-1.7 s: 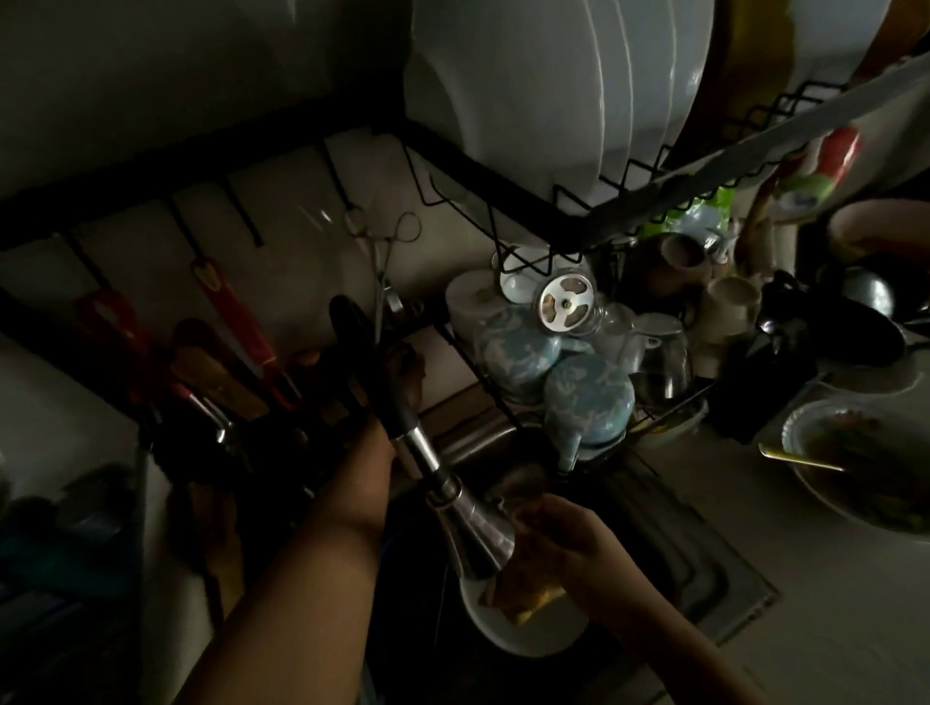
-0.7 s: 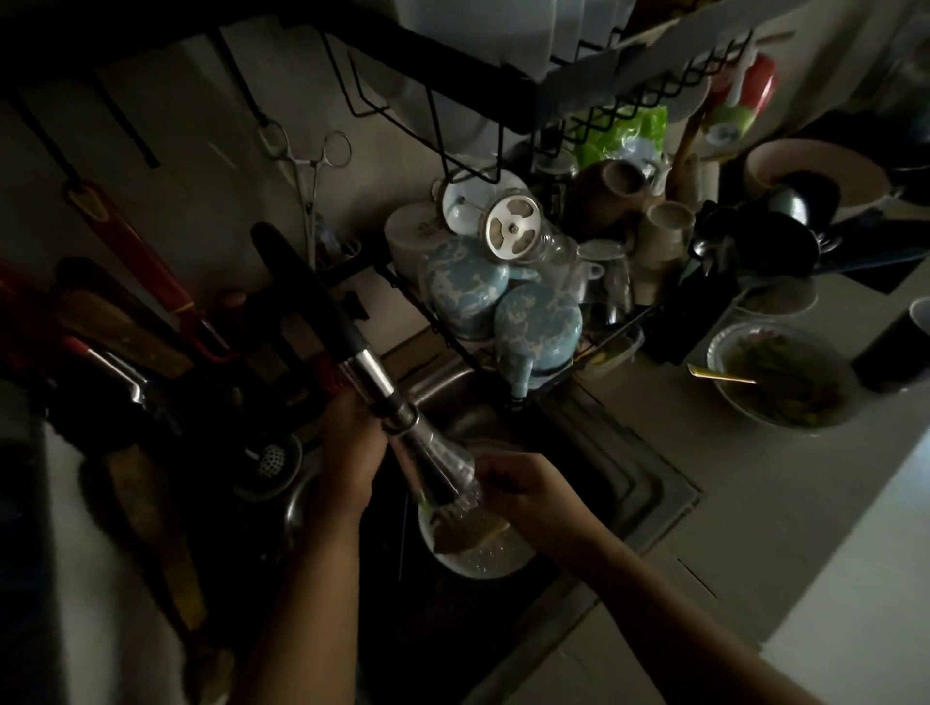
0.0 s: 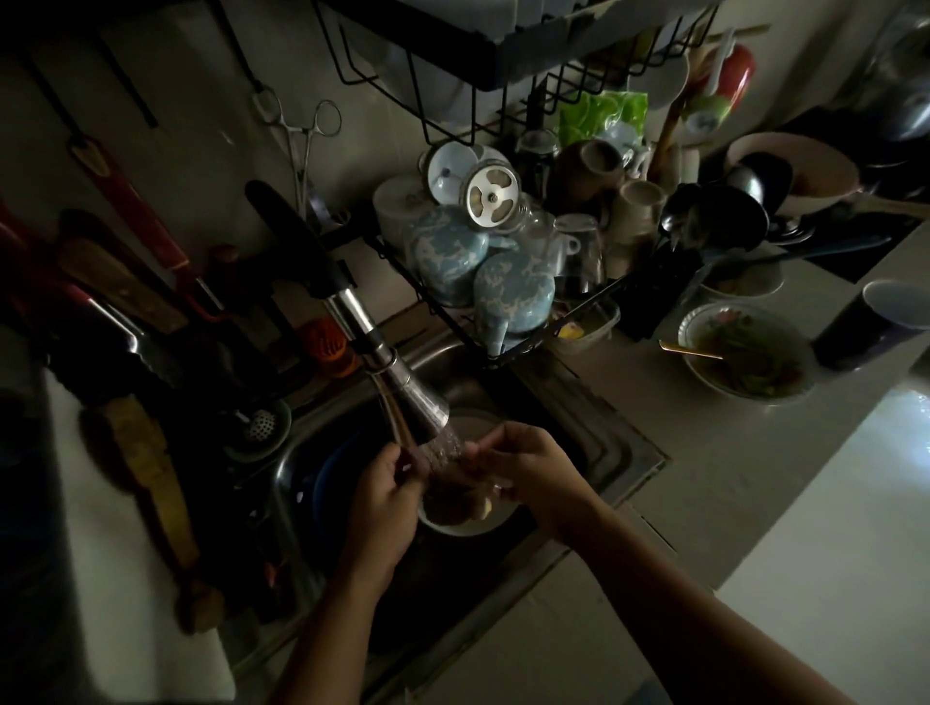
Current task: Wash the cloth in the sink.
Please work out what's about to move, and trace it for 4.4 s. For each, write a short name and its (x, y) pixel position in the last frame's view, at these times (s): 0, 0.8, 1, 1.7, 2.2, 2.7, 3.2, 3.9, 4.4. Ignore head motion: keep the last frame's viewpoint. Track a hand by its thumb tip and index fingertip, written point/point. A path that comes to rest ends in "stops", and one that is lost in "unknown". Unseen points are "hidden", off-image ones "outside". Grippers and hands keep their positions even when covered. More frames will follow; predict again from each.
yellow cloth: (456, 491) (470, 472) (463, 472) (479, 476) (469, 454) (461, 464) (452, 468) (460, 482) (463, 483)
left hand: (428, 461)/(439, 449) (424, 441)/(425, 414) (422, 442)/(429, 418) (481, 466)/(459, 430) (442, 450)/(436, 426) (427, 477)/(428, 446) (410, 452)/(413, 443) (419, 463)/(412, 441) (417, 483)/(425, 458)
right hand: (463, 451)/(473, 454) (472, 487)/(472, 443) (460, 495)/(461, 457) (473, 453)/(464, 418) (496, 474)/(472, 447) (495, 440)/(475, 442) (481, 475)/(475, 467) (509, 434)/(506, 442) (516, 444)/(517, 448)

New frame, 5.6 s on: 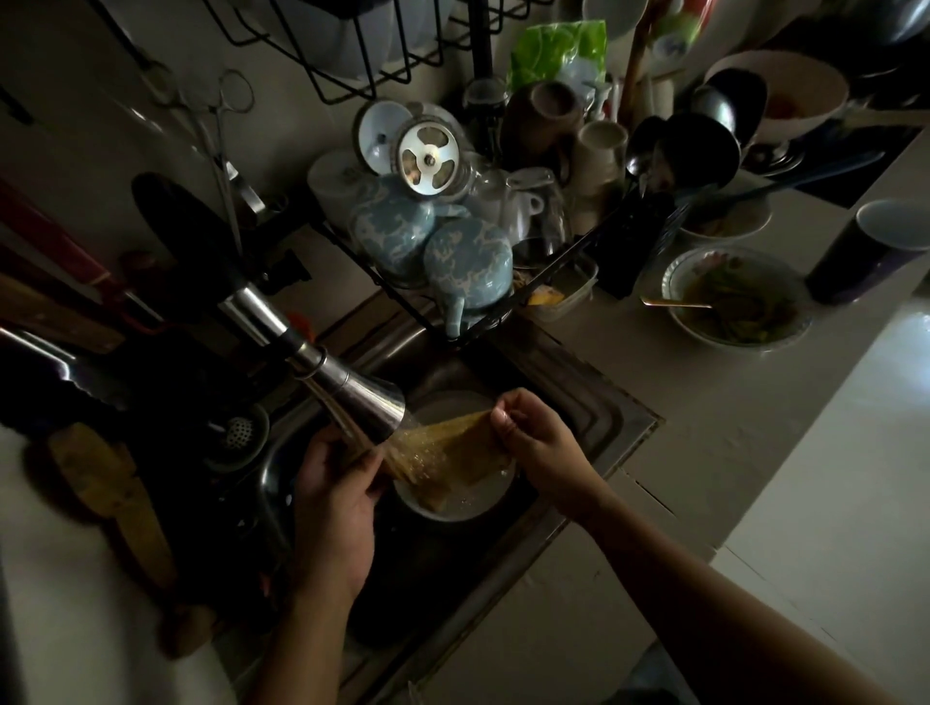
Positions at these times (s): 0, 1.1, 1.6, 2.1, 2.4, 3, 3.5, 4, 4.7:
yellow cloth: (443, 456) (419, 459) (430, 455) (432, 449) (428, 463) (422, 464) (426, 463) (437, 462) (428, 468)
left hand: (377, 449)/(369, 414) (350, 442)/(349, 414) (421, 445)/(416, 424) (421, 452)/(423, 432) (404, 453)/(421, 438) (396, 449)/(411, 432) (406, 455)/(410, 439) (383, 447)/(400, 430) (411, 474)/(402, 450)
right hand: (492, 416)/(491, 419) (462, 430)/(450, 439) (437, 453)/(437, 463) (435, 451)/(432, 454) (426, 449)/(425, 461) (425, 471)/(423, 475) (430, 463)/(430, 468) (459, 444)/(448, 451) (453, 459)/(433, 436)

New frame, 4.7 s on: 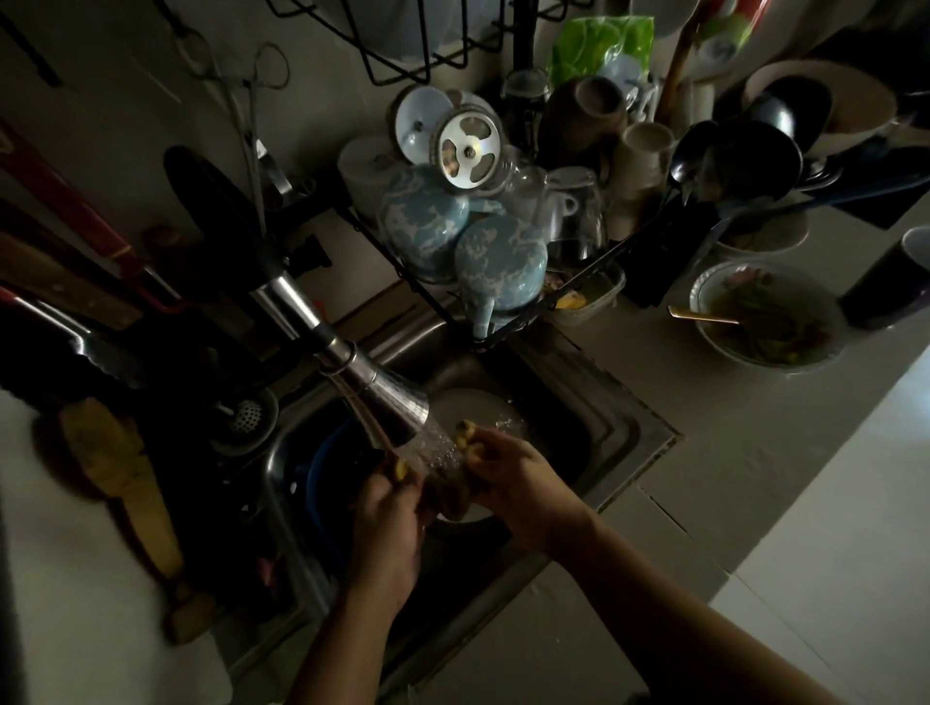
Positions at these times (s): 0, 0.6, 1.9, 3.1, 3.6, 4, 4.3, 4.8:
yellow cloth: (440, 470) (448, 471) (450, 473) (456, 467) (467, 469) (459, 460) (474, 452) (473, 459)
left hand: (423, 474)/(415, 449) (439, 457)/(447, 443) (426, 470)/(422, 441) (446, 455)/(447, 441) (456, 456)/(464, 440) (443, 423)/(440, 413) (461, 444)/(441, 427) (445, 442)/(443, 425)
right hand: (467, 462)/(449, 437) (458, 472)/(453, 458) (458, 466)/(459, 467) (466, 456)/(458, 438) (478, 446)/(469, 428) (471, 474)/(455, 459) (485, 435)/(477, 416) (484, 454)/(476, 444)

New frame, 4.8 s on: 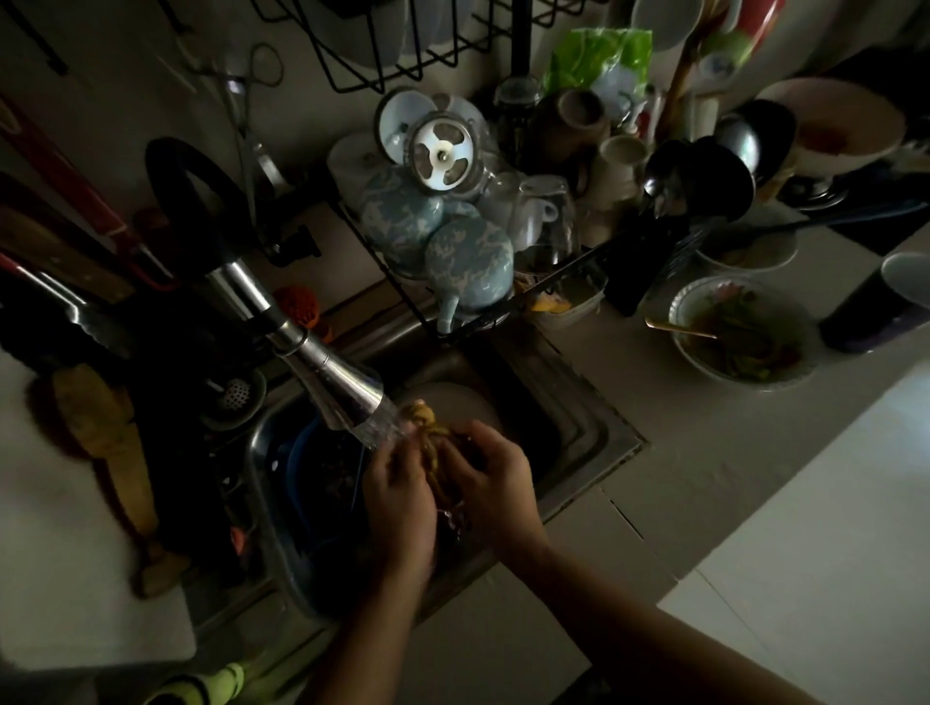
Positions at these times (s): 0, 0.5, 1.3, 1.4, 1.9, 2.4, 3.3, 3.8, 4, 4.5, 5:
yellow cloth: (432, 448) (408, 441) (429, 440) (427, 435) (408, 444) (410, 429) (422, 436) (404, 456) (411, 431) (435, 425) (404, 427)
left hand: (406, 430)/(407, 414) (383, 421)/(382, 405) (408, 406)/(398, 402) (406, 403)/(401, 401) (391, 421)/(388, 413) (398, 407)/(396, 395) (401, 398)/(396, 384) (376, 411)/(378, 398) (401, 394)/(386, 393) (420, 422)/(400, 410) (386, 409)/(386, 411)
right hand: (443, 444)/(436, 434) (415, 463)/(408, 455) (440, 421)/(434, 405) (445, 412)/(439, 399) (416, 458)/(407, 443) (420, 471)/(408, 457) (445, 427)/(437, 414) (425, 458)/(417, 443) (416, 448)/(411, 431) (444, 399)/(441, 387) (399, 425)/(406, 435)

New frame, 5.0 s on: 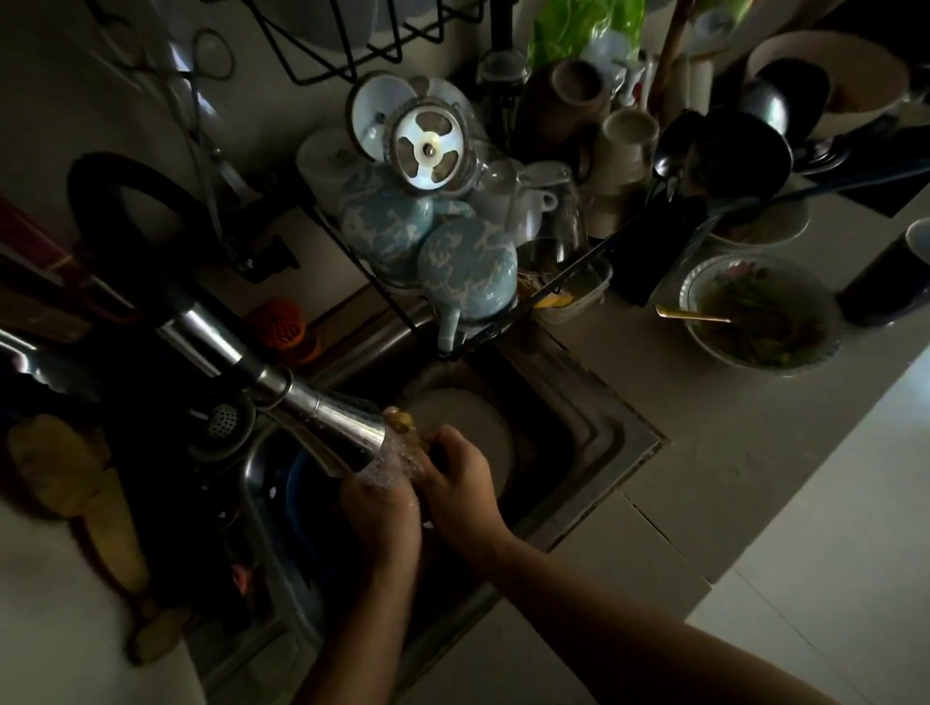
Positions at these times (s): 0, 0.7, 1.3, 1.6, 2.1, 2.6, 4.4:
yellow cloth: (408, 449) (407, 459) (420, 458) (415, 468) (417, 474) (423, 468) (425, 430)
left hand: (387, 432)/(387, 431) (395, 422)/(388, 421) (422, 467)/(412, 420) (392, 459)/(393, 423) (391, 467)/(398, 425) (394, 477)/(404, 433) (339, 282)/(306, 231)
right hand: (403, 448)/(412, 459) (409, 469)/(412, 475) (434, 456)/(421, 437) (437, 466)/(420, 463) (429, 472)/(417, 478) (431, 473)/(418, 465) (429, 429)/(411, 403)

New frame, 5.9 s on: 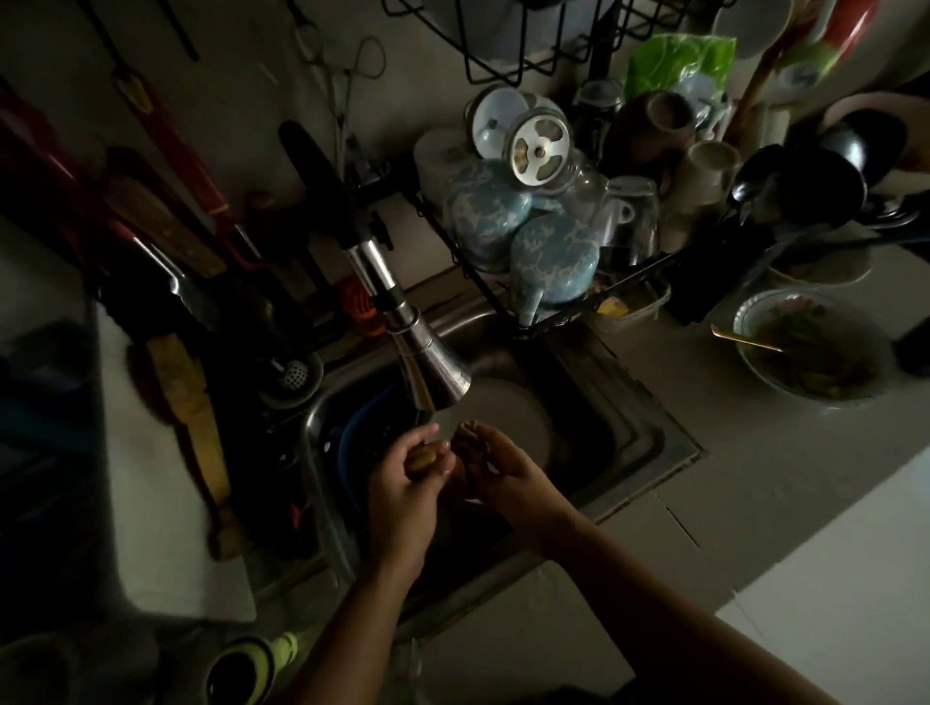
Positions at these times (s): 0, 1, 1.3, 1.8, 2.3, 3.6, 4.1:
yellow cloth: (443, 456) (461, 444) (457, 444) (450, 446) (449, 469) (462, 437) (471, 421)
left hand: (448, 455)/(437, 424) (466, 466)/(463, 418) (441, 466)/(447, 423) (434, 462)/(442, 435) (430, 478)/(446, 451) (444, 471)/(456, 436) (470, 432)/(465, 407)
right hand: (461, 472)/(460, 430) (472, 438)/(456, 444) (461, 446)/(461, 459) (467, 416)/(443, 446) (449, 446)/(445, 451) (469, 445)/(463, 432) (470, 436)/(466, 420)

